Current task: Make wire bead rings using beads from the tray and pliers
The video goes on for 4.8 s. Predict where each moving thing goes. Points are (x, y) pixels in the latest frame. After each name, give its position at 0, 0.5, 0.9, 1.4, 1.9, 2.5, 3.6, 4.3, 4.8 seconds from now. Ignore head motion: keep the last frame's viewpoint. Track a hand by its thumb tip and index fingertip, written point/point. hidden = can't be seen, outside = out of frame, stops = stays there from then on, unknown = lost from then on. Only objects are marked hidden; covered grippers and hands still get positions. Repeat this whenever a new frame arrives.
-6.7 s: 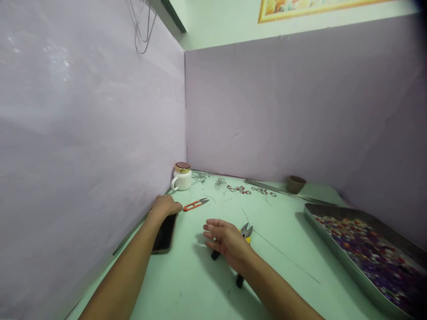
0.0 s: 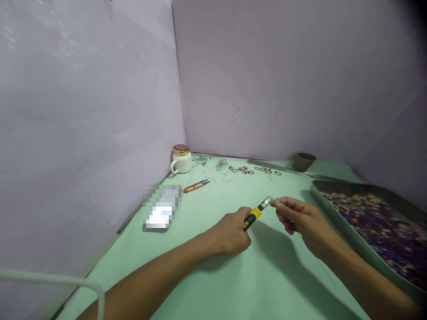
yellow and black pliers: (255, 214) (252, 215) (254, 216) (261, 227) (251, 215) (254, 221) (244, 207) (254, 218) (247, 209)
thin metal wire: (275, 205) (273, 209) (275, 209) (291, 211) (274, 208) (280, 209) (269, 207) (280, 206) (276, 210)
left hand: (246, 241)/(254, 225) (235, 238)/(247, 210) (237, 241)/(249, 215) (246, 259)/(279, 241) (233, 238)/(246, 219) (244, 251)/(258, 236) (227, 224)/(240, 201) (242, 245)/(273, 227) (232, 232)/(244, 220)
right hand: (273, 203)/(275, 210) (271, 210)/(277, 217) (272, 205)/(275, 213) (291, 210)/(296, 221) (269, 207)/(272, 214) (278, 208)/(285, 219) (270, 205)/(272, 211) (281, 207)/(283, 214) (274, 208)/(280, 214)

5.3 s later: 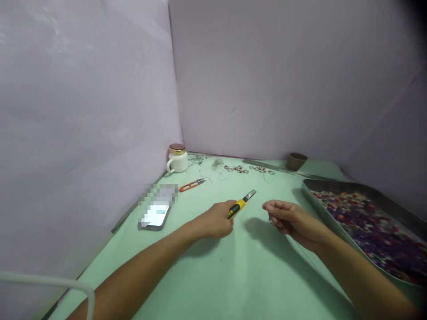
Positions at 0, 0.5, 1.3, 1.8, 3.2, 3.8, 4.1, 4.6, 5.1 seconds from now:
yellow and black pliers: (240, 204) (240, 210) (239, 209) (248, 214) (237, 206) (238, 210) (241, 209) (235, 205) (243, 207)
thin metal wire: (264, 206) (268, 207) (268, 208) (274, 205) (266, 210) (265, 207) stops
left hand: (229, 231)/(240, 217) (230, 234)/(250, 214) (231, 234)/(245, 220) (235, 241)/(264, 221) (226, 227)/(237, 218) (231, 231)/(247, 214) (230, 232)/(251, 215) (221, 222)/(232, 203) (234, 236)/(251, 217)
right hand: (265, 206)/(265, 210) (268, 207)/(271, 214) (267, 207)/(270, 212) (273, 207)/(278, 216) (265, 210)/(269, 215) (266, 208)/(268, 213) (267, 208)/(269, 213) (264, 209)/(266, 214) (265, 206)/(266, 210)

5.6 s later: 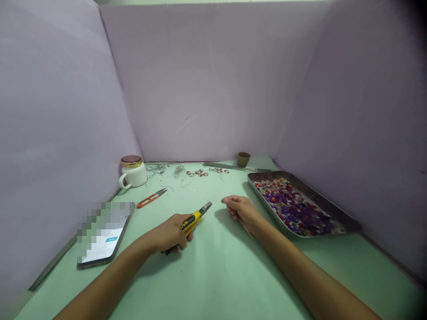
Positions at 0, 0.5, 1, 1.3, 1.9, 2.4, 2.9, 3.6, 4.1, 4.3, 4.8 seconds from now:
yellow and black pliers: (195, 218) (200, 228) (201, 230) (202, 231) (201, 230) (200, 228) (201, 229) (198, 219) (196, 217) (196, 217) (210, 240)
thin metal wire: (230, 209) (224, 215) (223, 218) (224, 220) (224, 219) (221, 219) (221, 218) (217, 206) (215, 207) (215, 207) (237, 230)
left hand: (186, 245)/(192, 236) (181, 254)/(194, 244) (180, 254)/(201, 244) (181, 253)/(199, 246) (183, 255)/(200, 245) (183, 255)/(197, 245) (182, 255)/(194, 246) (184, 244)/(193, 236) (183, 241)/(191, 233) (183, 241)/(191, 233) (190, 269)/(208, 260)
right hand: (222, 200)/(224, 204) (217, 206)/(218, 209) (213, 207)/(213, 211) (212, 207)/(216, 212) (211, 206)/(215, 211) (211, 206)/(213, 209) (212, 206)/(213, 208) (219, 196)/(212, 205) (214, 206)/(216, 209) (214, 205)/(216, 209) (217, 203)/(219, 210)

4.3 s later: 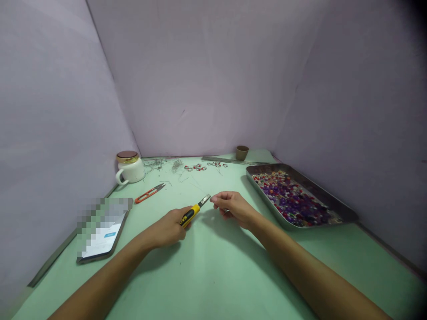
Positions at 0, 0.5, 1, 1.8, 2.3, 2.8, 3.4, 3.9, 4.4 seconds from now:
yellow and black pliers: (193, 212) (208, 234) (199, 217) (195, 212) (194, 212) (196, 210) (199, 212) (194, 222) (200, 213)
thin metal wire: (213, 201) (234, 223) (230, 197) hidden hidden hidden hidden hidden hidden
short cut piece of wire: hidden (229, 217) (216, 199) (212, 196) stops
left hand: (181, 235)/(189, 227) (188, 262)/(206, 252) (186, 243)/(196, 234) (184, 238)/(192, 228) (184, 239)/(193, 228) (188, 233)/(196, 221) (185, 237)/(194, 211) (191, 245)/(208, 227) (190, 239)/(197, 217)
right hand: (212, 199)/(213, 203) (215, 197)/(216, 203) (230, 187)/(228, 191) (214, 200)/(210, 203) (213, 200)/(210, 202) (212, 199)/(212, 202) (210, 203)/(215, 207) (221, 197)/(223, 203) (212, 201)/(215, 207)

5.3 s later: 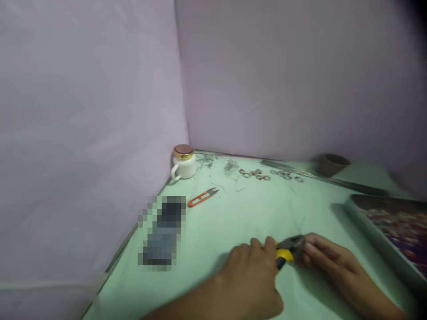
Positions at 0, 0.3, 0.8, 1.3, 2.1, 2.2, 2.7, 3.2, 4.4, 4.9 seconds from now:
yellow and black pliers: (282, 253) (274, 253) (284, 259) (272, 253) (287, 262) (282, 259) (287, 261) (288, 262) (283, 255) (284, 260)
short cut piece of wire: (301, 231) (302, 235) (305, 241) (296, 239) (314, 246) (311, 244) (313, 247) stops
left hand: (269, 288)/(273, 246) (270, 281)/(276, 272) (279, 284)/(292, 278) (256, 277)/(266, 242) (282, 288)/(293, 280) (279, 281)/(288, 264) (282, 288)/(288, 287) (286, 293)/(290, 290) (280, 280)/(282, 261) (281, 291)/(289, 283)
right hand: (302, 245)/(303, 258) (305, 240)/(302, 249) (303, 248)/(305, 254) (298, 248)/(300, 251) (315, 256)/(313, 257) (315, 255)/(311, 256) (309, 250)/(313, 255) (315, 252)/(311, 254) (321, 251)/(317, 255) (318, 252)/(312, 255)

